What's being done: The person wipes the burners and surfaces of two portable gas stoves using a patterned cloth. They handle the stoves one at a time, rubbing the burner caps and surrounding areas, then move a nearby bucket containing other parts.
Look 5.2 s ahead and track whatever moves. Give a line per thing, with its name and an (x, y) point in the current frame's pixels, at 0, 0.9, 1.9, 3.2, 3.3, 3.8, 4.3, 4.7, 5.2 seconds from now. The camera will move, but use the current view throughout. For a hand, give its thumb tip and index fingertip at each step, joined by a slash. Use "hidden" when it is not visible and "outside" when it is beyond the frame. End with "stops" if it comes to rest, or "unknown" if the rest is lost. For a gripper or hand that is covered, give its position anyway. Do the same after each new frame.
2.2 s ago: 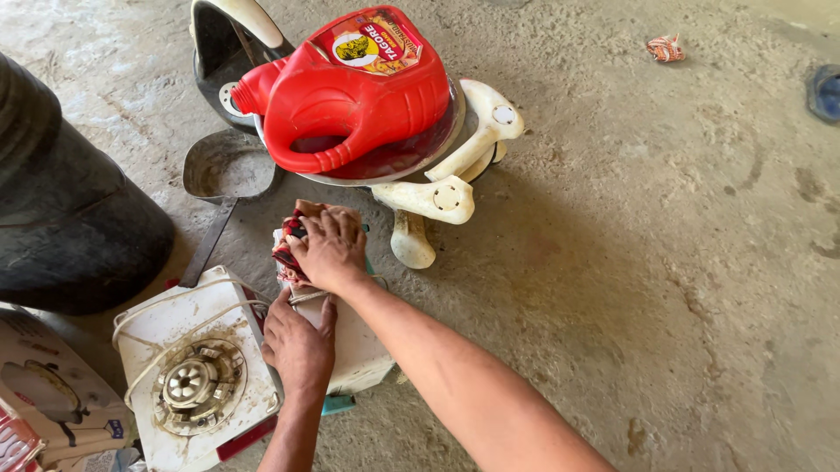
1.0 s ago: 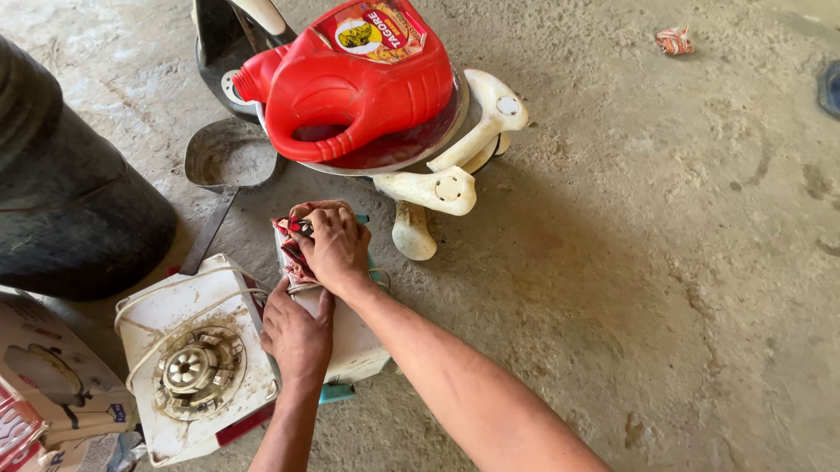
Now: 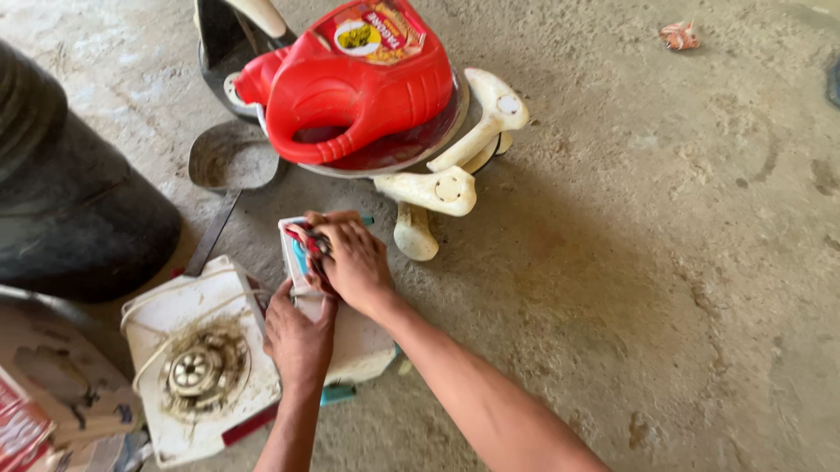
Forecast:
red patterned cloth: (315, 243) (290, 231) (389, 289) (400, 284) (395, 285) (384, 286) (388, 276) (394, 273) (406, 269)
white and teal stove (mixer-style base): (341, 307) (344, 301) (359, 284) (354, 290) (352, 290) (346, 293) (330, 290) (318, 274) (331, 269)
left hand: (334, 298)/(283, 285) (337, 293)/(290, 279) (354, 279)/(319, 263) (330, 295)/(294, 300) (322, 294)/(295, 299) (315, 296)/(285, 308) (327, 302)/(294, 299) (337, 297)/(280, 267) (297, 304)/(259, 288)
right hand: (324, 259)/(324, 228) (285, 234)/(287, 211) (370, 331)/(378, 277) (378, 303)/(415, 264) (356, 320)/(411, 265) (334, 341)/(401, 255) (354, 321)/(391, 251) (375, 290)/(386, 244) (391, 269)/(397, 242)

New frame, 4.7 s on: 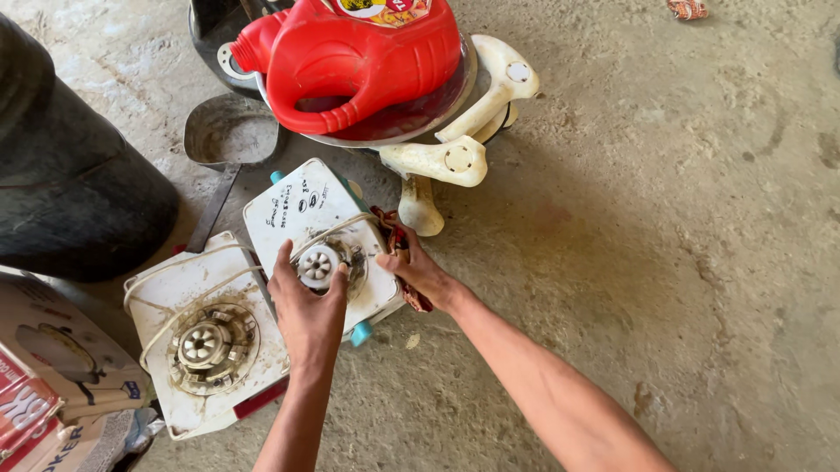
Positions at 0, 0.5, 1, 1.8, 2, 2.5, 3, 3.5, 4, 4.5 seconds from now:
red patterned cloth: (399, 249) (410, 246) (389, 222) (396, 238) (387, 247) (405, 269) (413, 261) (324, 199) (324, 206) (322, 195)
white and teal stove (mixer-style base): (322, 249) (334, 245) (332, 239) (305, 221) (293, 225) (325, 247) (337, 254) (348, 266) stops
left hand: (342, 272)/(283, 242) (300, 279)/(261, 264) (283, 275)/(300, 270) (347, 269)/(254, 284) (349, 262)/(243, 273) (369, 277)/(276, 273) (389, 287)/(285, 267) (399, 291)/(289, 270) (403, 293)/(290, 272) (381, 312)/(292, 277)
right hand: (381, 264)/(390, 221) (395, 246)/(400, 219) (383, 237)/(400, 214) (388, 230)/(389, 214) (382, 237)/(377, 225) (402, 269)/(395, 245) (421, 265)/(419, 240) (319, 235)/(303, 206) (331, 243)/(305, 209) (328, 233)/(313, 219)

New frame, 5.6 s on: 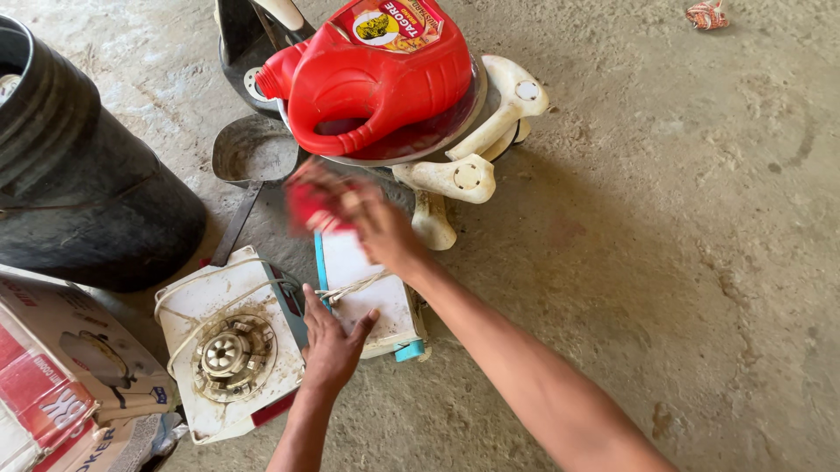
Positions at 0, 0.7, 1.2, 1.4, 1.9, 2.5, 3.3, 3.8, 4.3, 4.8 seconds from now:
red patterned cloth: (318, 201) (393, 288) (386, 283) (432, 266) (435, 311) (418, 284) (381, 267) (252, 307) (206, 319) (229, 328)
white and teal stove (mixer-style base): (367, 282) (362, 266) (366, 269) (371, 270) (354, 270) (340, 253) (337, 257) stops
left hand: (376, 312)/(303, 287) (334, 288)/(334, 276) (352, 293)/(350, 270) (350, 289)/(348, 271) (320, 293)/(319, 276) (369, 284)/(299, 271) (325, 292)/(286, 298) (212, 319)/(177, 296) (233, 344)/(177, 347) (228, 348)/(168, 349)
right hand: (354, 204)/(346, 190) (354, 351)/(333, 313) (392, 324)/(383, 303) (448, 272)/(440, 258) (442, 288)/(418, 293) (420, 257)/(404, 259) (388, 259)/(403, 253) (269, 297)/(290, 284) (217, 337)/(209, 294) (233, 347)/(229, 304)

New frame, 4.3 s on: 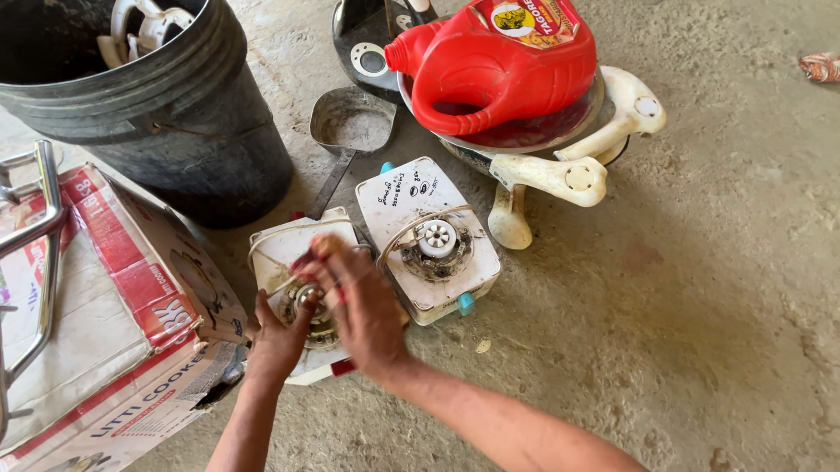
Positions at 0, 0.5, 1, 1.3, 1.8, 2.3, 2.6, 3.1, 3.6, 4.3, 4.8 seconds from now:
red patterned cloth: (323, 265) (316, 281) (303, 270) (310, 260) (272, 208) (280, 260) (298, 246) (294, 263) (278, 284) (290, 199) (278, 238)
left hand: (311, 297)/(255, 290) (309, 300)/(250, 289) (307, 303)/(262, 288) (308, 303)/(262, 287) (309, 308)/(288, 285) (307, 305)/(271, 291) (309, 308)/(265, 299) (313, 306)/(240, 305) (313, 303)/(234, 295) (315, 288)/(281, 264) (301, 295)/(253, 277)
right hand: (330, 283)/(328, 243) (318, 299)/(319, 259) (307, 292)/(306, 271) (314, 277)/(318, 257) (308, 234)/(308, 218) (285, 291)/(275, 270) (299, 269)/(292, 244) (301, 286)/(286, 283) (282, 289)/(268, 289) (316, 216)/(308, 199) (289, 279)/(279, 268)

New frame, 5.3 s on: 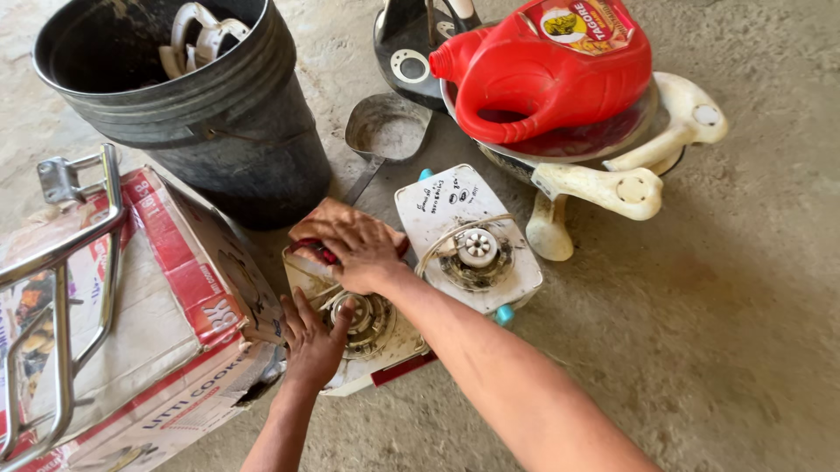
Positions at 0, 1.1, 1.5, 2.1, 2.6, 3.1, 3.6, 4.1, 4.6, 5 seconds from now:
red patterned cloth: (331, 229) (294, 246) (297, 234) (344, 224) (335, 257) (363, 295) (369, 360) (385, 319) (303, 218) (294, 230)
left hand: (350, 302)/(294, 287) (348, 304)/(297, 285) (348, 302)/(303, 281) (348, 304)/(295, 281) (343, 301)/(311, 273) (337, 309)/(312, 272) (343, 297)/(311, 272) (323, 302)/(284, 286) (330, 288)/(292, 257) (326, 275)/(276, 249)
right hand: (324, 267)/(310, 234) (312, 275)/(295, 254) (303, 274)/(291, 245) (342, 254)/(346, 221) (363, 261)/(355, 244) (373, 335)/(383, 288) (356, 389)/(336, 370) (408, 329)/(396, 302) (330, 233)/(319, 209) (312, 237)/(304, 223)

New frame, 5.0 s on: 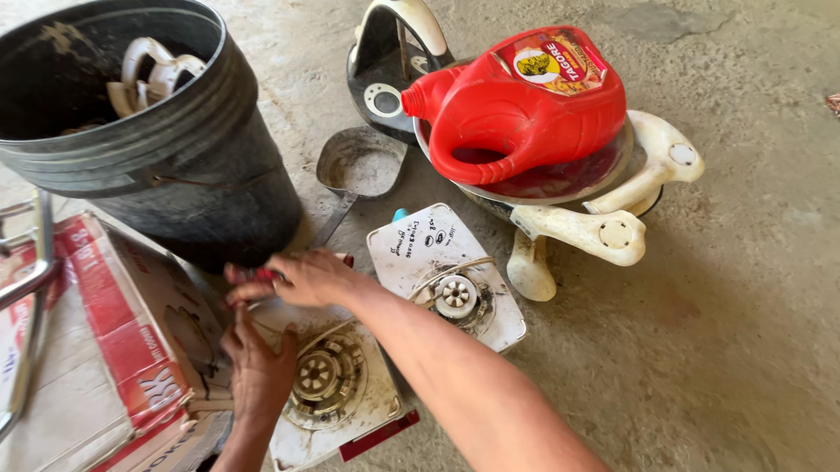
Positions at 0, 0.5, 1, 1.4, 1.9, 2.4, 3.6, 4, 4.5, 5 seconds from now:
red patterned cloth: (257, 281) (276, 259) (273, 252) (281, 220) (289, 216) (308, 237) outside outside (279, 229) (317, 283)
long-handled metal scoop pan: (361, 164) (361, 164) (361, 164) (358, 156) (342, 163) (337, 153) (1, 22) (75, 62) stops
left hand: (293, 330)/(236, 304) (296, 341)/(250, 299) (295, 337)/(251, 296) (293, 343)/(247, 312) (295, 343)/(250, 311) (282, 297)/(270, 281) outside outside (221, 302)/(207, 298) (329, 403)/(234, 368)
right hand: (277, 287)/(268, 271) (283, 281)/(301, 241) (279, 260)/(313, 236) (288, 234)/(315, 215) (302, 229)/(305, 214) (325, 256)/(332, 234) outside outside (284, 246)/(308, 246) (328, 309)/(348, 296)

